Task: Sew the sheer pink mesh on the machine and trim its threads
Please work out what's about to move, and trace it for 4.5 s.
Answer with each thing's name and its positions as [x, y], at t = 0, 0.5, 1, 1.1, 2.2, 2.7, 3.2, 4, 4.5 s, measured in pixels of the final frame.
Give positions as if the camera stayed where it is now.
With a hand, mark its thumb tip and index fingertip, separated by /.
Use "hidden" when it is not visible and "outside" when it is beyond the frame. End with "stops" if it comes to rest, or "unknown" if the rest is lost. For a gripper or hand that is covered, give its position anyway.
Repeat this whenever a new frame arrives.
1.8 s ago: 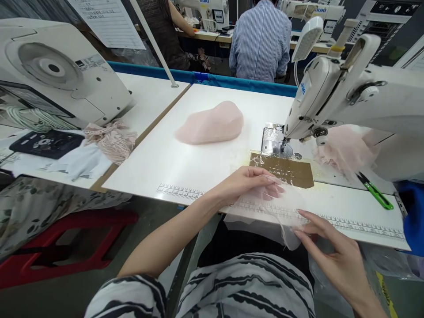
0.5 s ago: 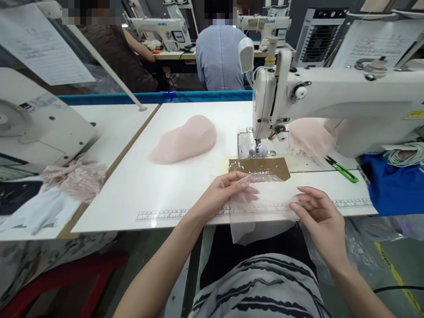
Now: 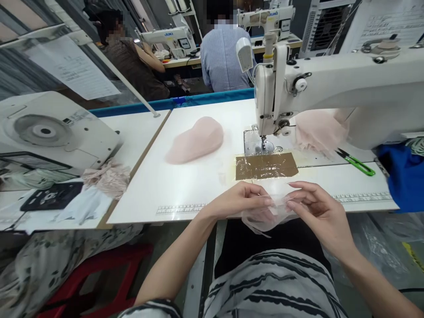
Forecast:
sheer pink mesh piece: [272, 207] [277, 220] [278, 220] [277, 220] [272, 221] [268, 222] stops
green and black thread snips: [356, 163] [356, 163] [356, 163] [353, 167] [301, 232] [285, 230] stops
left hand: [274, 204]/[274, 210] [266, 231]/[271, 225] [266, 234]/[272, 221] [264, 231]/[270, 215] [267, 231]/[271, 207] [270, 227]/[274, 203] stops
right hand: [291, 203]/[291, 187] [288, 193]/[286, 178] [309, 175]/[302, 164] [330, 164]/[327, 152] [298, 233]/[289, 209] [286, 234]/[274, 214] stops

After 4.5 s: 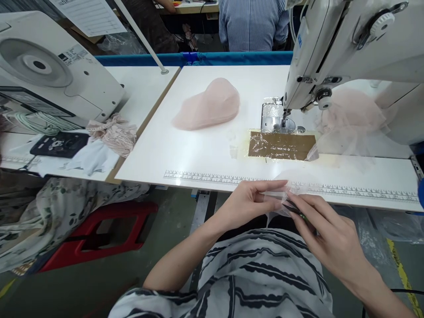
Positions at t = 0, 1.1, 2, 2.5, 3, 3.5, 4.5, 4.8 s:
sheer pink mesh piece: [280, 201] [280, 212] [289, 208] [289, 207] [298, 209] [287, 208] [292, 222] [284, 231]
green and black thread snips: [299, 212] [302, 212] [300, 205] [305, 204] [383, 161] outside [366, 217] [325, 218]
sheer pink mesh piece: [345, 137] [345, 137] [345, 137] [345, 137] [349, 134] [366, 130] hidden hidden
left hand: [285, 207]/[288, 183] [289, 205]/[295, 194] [288, 202]/[294, 209] [289, 202]/[294, 207] [285, 212]/[289, 217] [279, 211]/[279, 219] [278, 228]/[290, 225] [269, 235]/[280, 214]
right hand: [298, 216]/[289, 194] [299, 216]/[290, 198] [299, 214]/[292, 194] [304, 211]/[297, 193] [368, 160]/[362, 146] [393, 134]/[386, 139] [328, 220]/[314, 199] [301, 220]/[299, 232]

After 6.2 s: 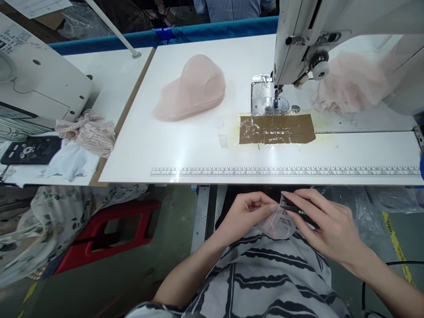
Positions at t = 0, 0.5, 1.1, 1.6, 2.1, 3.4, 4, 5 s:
sheer pink mesh piece: [278, 223] [277, 224] [277, 225] [276, 223] [276, 224] [277, 220] [270, 211] [263, 222]
green and black thread snips: [297, 210] [298, 211] [298, 211] [303, 216] [307, 212] [349, 212] [315, 199] [287, 210]
left hand: [278, 205]/[281, 211] [278, 205]/[281, 211] [279, 207]/[281, 213] [281, 206]/[280, 214] [281, 207]/[281, 213] [287, 216]/[286, 213] [257, 214]/[257, 212] [255, 214]/[260, 221]
right hand: [294, 211]/[285, 195] [295, 212]/[287, 197] [294, 213]/[285, 196] [294, 217]/[286, 200] [289, 208]/[284, 208] [304, 220]/[296, 200] [288, 200]/[287, 202] [269, 208]/[267, 215]

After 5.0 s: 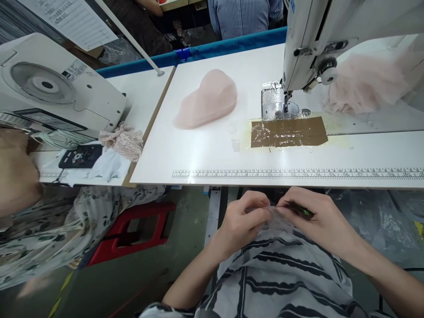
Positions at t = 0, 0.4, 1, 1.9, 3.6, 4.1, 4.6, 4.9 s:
sheer pink mesh piece: [276, 221] [279, 224] [280, 227] [277, 228] [277, 197] [281, 211] [278, 205] [272, 171]
green and black thread snips: [300, 210] [289, 201] [282, 208] [280, 214] [392, 216] [313, 201] [319, 183] [324, 154]
left hand: [268, 213]/[273, 220] [271, 215]/[274, 222] [271, 215]/[276, 224] [273, 218]/[277, 227] [265, 187]/[278, 186] [274, 194]/[285, 190] [276, 183]/[272, 193] [283, 146]/[270, 154]
right hand: [281, 208]/[280, 215] [293, 207]/[278, 190] [289, 216]/[274, 201] [286, 220]/[271, 208] [329, 223]/[332, 195] [305, 195]/[293, 194] [294, 183]/[291, 187] [317, 156]/[314, 142]

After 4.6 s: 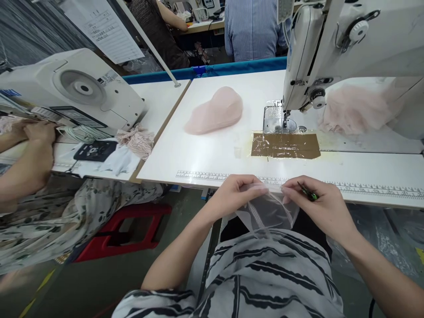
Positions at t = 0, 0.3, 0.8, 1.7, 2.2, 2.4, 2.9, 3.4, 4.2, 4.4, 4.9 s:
sheer pink mesh piece: [270, 208] [268, 178] [273, 149] [280, 135] [282, 133] [283, 133] [283, 132] [283, 129] stops
green and black thread snips: [309, 193] [317, 168] [380, 147] stops
left hand: [270, 188]/[266, 198] [279, 157]/[268, 163] [281, 138]/[271, 134] [271, 139]/[280, 120] [280, 142]/[284, 132] [281, 143]/[284, 132] [283, 139]/[286, 128] stops
right hand: [286, 190]/[284, 193] [310, 168]/[308, 156] [311, 146]/[294, 139] [293, 135]/[284, 125] [300, 134]/[283, 129] [302, 135]/[285, 127] [299, 132]/[289, 122] stops

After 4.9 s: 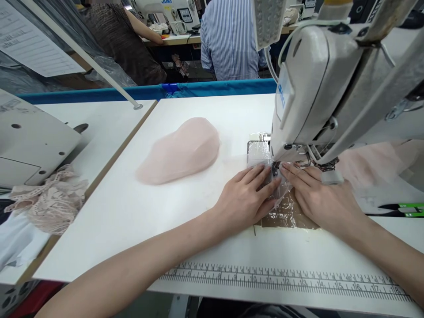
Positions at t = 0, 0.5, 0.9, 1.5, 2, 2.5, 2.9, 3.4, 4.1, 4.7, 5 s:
sheer pink mesh piece: [276, 181] [276, 179] [276, 178] [267, 177] [273, 179] [277, 173] [280, 181] [272, 176] [269, 173] stops
left hand: [279, 201]/[280, 178] [279, 201]/[279, 179] [279, 201]/[280, 180] [276, 212]/[277, 204] [259, 175]/[269, 181] [272, 177]/[268, 179] [282, 187]/[272, 187] [274, 206]/[282, 194] [276, 206]/[283, 193] [275, 204]/[282, 191] [271, 204]/[278, 193]
right hand: [297, 184]/[284, 168] [307, 183]/[290, 173] [301, 189]/[284, 179] [292, 202]/[281, 198] [290, 179]/[284, 176] [290, 174]/[287, 175] [292, 186]/[285, 187] [298, 203]/[284, 202] stops

